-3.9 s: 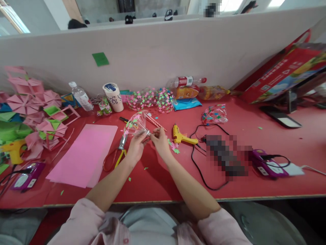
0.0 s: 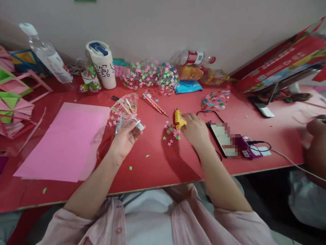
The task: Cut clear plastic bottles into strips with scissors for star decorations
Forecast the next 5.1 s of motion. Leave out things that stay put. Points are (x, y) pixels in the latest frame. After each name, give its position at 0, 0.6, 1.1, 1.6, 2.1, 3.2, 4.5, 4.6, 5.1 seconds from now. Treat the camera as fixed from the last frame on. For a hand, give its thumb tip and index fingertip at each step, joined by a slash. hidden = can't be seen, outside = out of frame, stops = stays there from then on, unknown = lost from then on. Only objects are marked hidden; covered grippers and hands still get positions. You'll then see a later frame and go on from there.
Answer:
clear plastic strip decoration with stars: (125, 113) (135, 108) (139, 113) (141, 112) (141, 113) (121, 108) (119, 104) (118, 104) (119, 101)
yellow hot glue gun: (180, 120) (189, 116) (162, 129) (171, 125) (171, 131) (180, 131) (179, 143) stops
left hand: (137, 123)/(135, 122) (143, 122)/(145, 120) (151, 124)/(152, 124) (152, 124)/(152, 124) (153, 126)/(154, 126) (134, 124)/(136, 120) (136, 128)/(138, 120) (135, 127)/(139, 119) (135, 126)/(139, 117)
right hand: (181, 125)/(177, 118) (191, 122)/(190, 118) (159, 131)/(164, 133) (159, 129)/(166, 130) (158, 132)/(165, 134) (170, 138)/(167, 135) (179, 151)/(167, 150) stops

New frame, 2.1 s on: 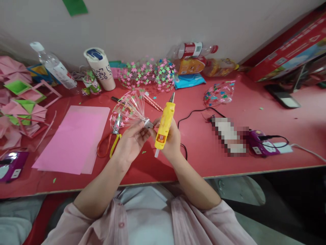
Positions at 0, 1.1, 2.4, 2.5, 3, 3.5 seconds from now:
clear plastic strip decoration with stars: (131, 110) (112, 106) (105, 102) (105, 102) (107, 99) (112, 104)
yellow hot glue gun: (165, 126) (171, 125) (169, 137) (169, 137) (170, 137) (166, 133)
left hand: (144, 122)/(145, 121) (126, 121)/(127, 116) (122, 123)/(127, 116) (122, 123)/(128, 116) (123, 122)/(129, 113) (128, 121)/(129, 113)
right hand: (149, 127)/(156, 129) (157, 131)/(157, 130) (163, 144)/(156, 144) (162, 144)/(156, 144) (162, 144)/(157, 144) (156, 139)/(157, 140)

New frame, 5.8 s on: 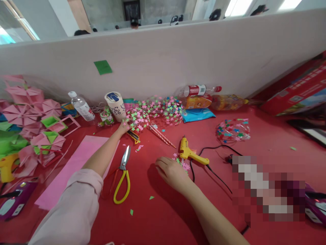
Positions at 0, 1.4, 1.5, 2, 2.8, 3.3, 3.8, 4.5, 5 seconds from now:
yellow-handled scissors: (123, 174) (123, 174) (123, 174) (122, 173) (120, 179) (123, 166) (118, 166) (111, 173) (101, 171)
left hand: (135, 125)/(134, 120) (131, 123)/(126, 112) (131, 124)/(126, 112) (130, 164)/(130, 156) (131, 168)/(133, 161) (127, 182)/(120, 165) (120, 175)/(115, 159) (112, 177)/(113, 160) (105, 176)/(104, 159)
right hand: (157, 166)/(155, 168) (156, 168)/(156, 170) (156, 168)/(156, 170) (195, 157)/(193, 151) (154, 165)/(150, 165) (135, 151)/(134, 142) (132, 147)/(129, 144) (132, 192)/(136, 170) (114, 197)/(109, 194)

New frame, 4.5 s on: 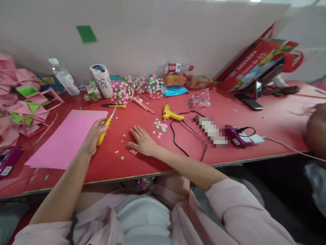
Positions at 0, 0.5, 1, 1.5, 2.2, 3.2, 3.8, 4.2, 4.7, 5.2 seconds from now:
yellow-handled scissors: (106, 125) (97, 125) (115, 124) (115, 128) (115, 128) (119, 124) (118, 127) (116, 124) (115, 128) (115, 128)
clear plastic bottle with white cap: (65, 78) (65, 78) (65, 78) (65, 78) (65, 78) (65, 78) (65, 78) (65, 78) (65, 78) (72, 79)
left hand: (108, 125)/(107, 119) (101, 127)/(98, 119) (120, 133)/(113, 123) (138, 129)/(143, 119) (119, 113)/(130, 112) (123, 136)/(123, 126) (120, 139)/(119, 130) (120, 135)/(119, 129) (99, 104)/(98, 101) (71, 65)/(64, 60)
right hand: (125, 145)/(127, 131) (111, 145)/(105, 146) (128, 136)/(123, 137) (141, 131)/(132, 125) (136, 128)/(130, 119) (139, 134)/(134, 133) (138, 135)/(132, 134) (139, 133)/(133, 133) stops

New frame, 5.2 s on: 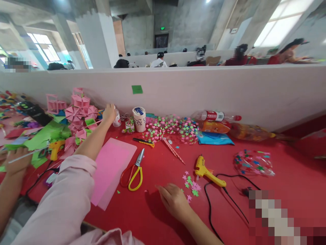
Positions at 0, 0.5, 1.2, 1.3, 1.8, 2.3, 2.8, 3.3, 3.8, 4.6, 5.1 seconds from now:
clear plastic bottle with white cap: (116, 118) (134, 141) (155, 143) (140, 122) (108, 121) (114, 121) (115, 121) (117, 121) (119, 119) stops
yellow and black utility knife: (144, 142) (144, 142) (144, 142) (144, 142) (144, 142) (143, 147) (142, 144) (154, 178) stops
red and white striped straw: (172, 150) (172, 150) (172, 150) (172, 150) (172, 150) (172, 150) (172, 150) (172, 150) (174, 153) (159, 155) (159, 155)
red and white striped straw: (176, 152) (176, 152) (176, 152) (176, 152) (176, 152) (176, 152) (176, 152) (176, 152) (176, 152) (171, 141) (179, 146)
left hand: (118, 110)/(115, 107) (118, 155)/(111, 152) (156, 157)/(153, 150) (143, 140)/(147, 136) (102, 126)/(114, 121) (106, 125)/(118, 121) (107, 124)/(119, 121) (108, 125)/(122, 122) (110, 124)/(124, 123) (109, 124)/(122, 121) (112, 124)/(125, 123)
right hand: (162, 190)/(155, 185) (159, 185)/(155, 179) (166, 161)/(163, 157) (161, 159)/(159, 158) (150, 150)/(150, 146) (153, 151)/(152, 148) (149, 146)/(149, 147) (162, 189)/(161, 193) (157, 150)/(156, 148) (169, 153)/(167, 150) (184, 155)/(183, 153)

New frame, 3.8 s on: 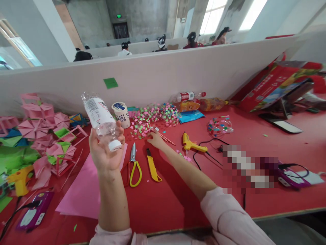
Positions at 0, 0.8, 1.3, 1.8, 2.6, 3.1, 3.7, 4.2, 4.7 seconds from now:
clear plastic bottle with white cap: (101, 118) (99, 119) (102, 118) (104, 118) (137, 139) (141, 146) (144, 147) (150, 151) (151, 151)
yellow and black utility knife: (152, 166) (152, 166) (152, 166) (152, 166) (160, 157) (166, 153) (164, 154) (166, 154) (169, 153)
red and white striped straw: (163, 137) (151, 144) (151, 144) (148, 142) (162, 147) stops
red and white striped straw: (168, 139) (158, 128) (166, 130) (172, 136) stops
left hand: (91, 126)/(108, 120) (90, 126)/(105, 119) (94, 126)/(109, 120) (98, 125)/(112, 120) (138, 145)/(143, 145) (142, 153)/(145, 150) (145, 154)/(149, 152) (149, 157)/(153, 157) (149, 157)/(155, 158)
right hand: (147, 140)/(146, 138) (159, 139)/(156, 137) (171, 136)/(171, 135) (156, 148)/(154, 148) (158, 158)/(156, 149) (165, 152)/(165, 153) (164, 154)/(165, 158) (166, 150)/(166, 158) (169, 150)/(168, 155)

